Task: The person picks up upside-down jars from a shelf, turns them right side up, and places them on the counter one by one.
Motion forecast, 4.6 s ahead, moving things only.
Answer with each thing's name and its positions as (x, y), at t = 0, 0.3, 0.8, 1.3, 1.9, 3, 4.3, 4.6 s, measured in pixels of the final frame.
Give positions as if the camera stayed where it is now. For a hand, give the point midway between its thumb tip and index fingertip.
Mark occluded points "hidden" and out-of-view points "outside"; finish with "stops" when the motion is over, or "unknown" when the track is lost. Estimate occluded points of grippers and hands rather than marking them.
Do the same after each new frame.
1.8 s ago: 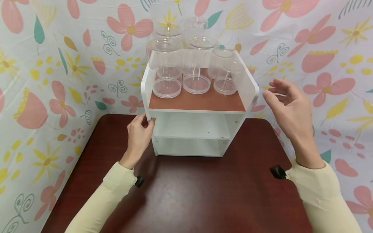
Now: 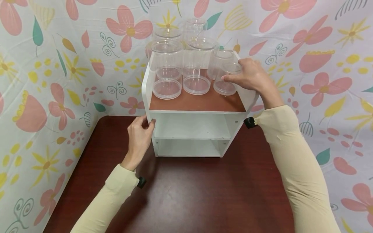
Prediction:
small clear plastic jar: (228, 78) (229, 78) (231, 77) (236, 78) (242, 85) (249, 108) (238, 139) (233, 143)
right hand: (235, 75) (234, 75) (236, 71) (241, 70) (250, 76) (263, 105) (251, 136) (247, 140)

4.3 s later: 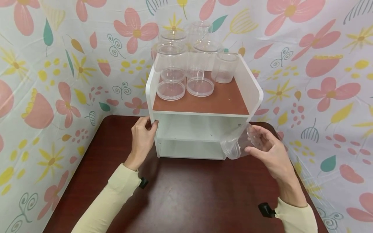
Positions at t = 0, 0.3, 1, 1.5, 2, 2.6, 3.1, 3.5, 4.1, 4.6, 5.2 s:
small clear plastic jar: (241, 142) (236, 146) (230, 153) (223, 156) (218, 157) (213, 160) (208, 162) (206, 164) (201, 162) (193, 161) (182, 159)
left hand: (162, 120) (162, 120) (163, 120) (162, 119) (162, 131) (192, 155) (203, 163) (206, 165) (201, 163) (193, 161) (183, 157)
right hand: (254, 139) (250, 143) (242, 148) (235, 151) (230, 152) (225, 157) (221, 159) (219, 160) (226, 152) (250, 134) (248, 124)

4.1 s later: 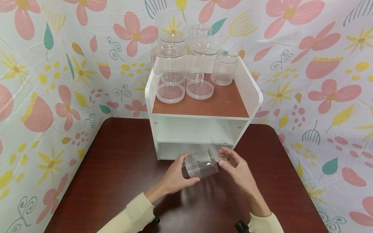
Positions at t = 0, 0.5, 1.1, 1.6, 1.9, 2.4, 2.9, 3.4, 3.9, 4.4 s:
small clear plastic jar: (200, 164) (192, 163) (182, 162) (176, 159) (175, 160) (177, 164) (180, 167) (184, 167) stops
left hand: (201, 166) (192, 164) (182, 159) (178, 156) (179, 156) (183, 159) (187, 161) (192, 162) stops
right hand: (226, 155) (250, 136) (248, 127) stops

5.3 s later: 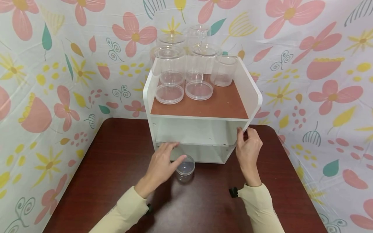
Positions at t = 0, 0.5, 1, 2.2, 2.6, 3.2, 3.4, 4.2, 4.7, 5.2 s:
tall clear plastic jar: (170, 75) (170, 75) (170, 75) (169, 76) (169, 76) (167, 75) (167, 75) (166, 79) (169, 93) (171, 108)
left hand: (188, 150) (169, 111) (155, 69) (166, 55) (169, 54) (167, 53) (166, 52) (163, 56) (166, 72) (167, 93)

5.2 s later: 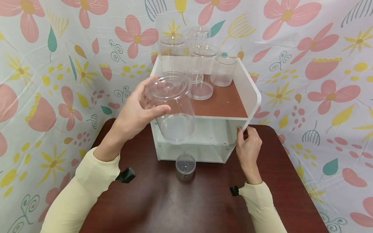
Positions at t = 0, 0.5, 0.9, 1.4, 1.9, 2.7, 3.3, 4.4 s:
tall clear plastic jar: (172, 107) (170, 121) (171, 128) (171, 138) (173, 145) (177, 147) (180, 147) (184, 151)
left hand: (168, 92) (166, 106) (167, 113) (167, 124) (169, 131) (171, 134) (172, 135) (173, 139)
right hand: (246, 127) (246, 127) (246, 127) (246, 127) (247, 127) (244, 143) (216, 158) (201, 162)

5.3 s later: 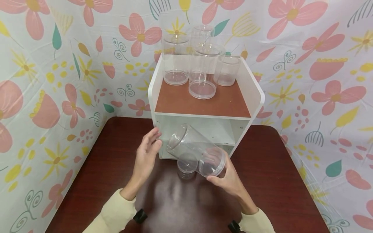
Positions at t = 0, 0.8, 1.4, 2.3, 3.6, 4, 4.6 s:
tall clear plastic jar: (197, 151) (220, 151) (229, 151) (233, 151) (220, 159) (215, 164) (211, 166)
left hand: (165, 135) (158, 122) (162, 119) stops
right hand: (216, 162) (244, 158) (255, 153) (253, 150) (232, 153) (225, 157) (221, 158)

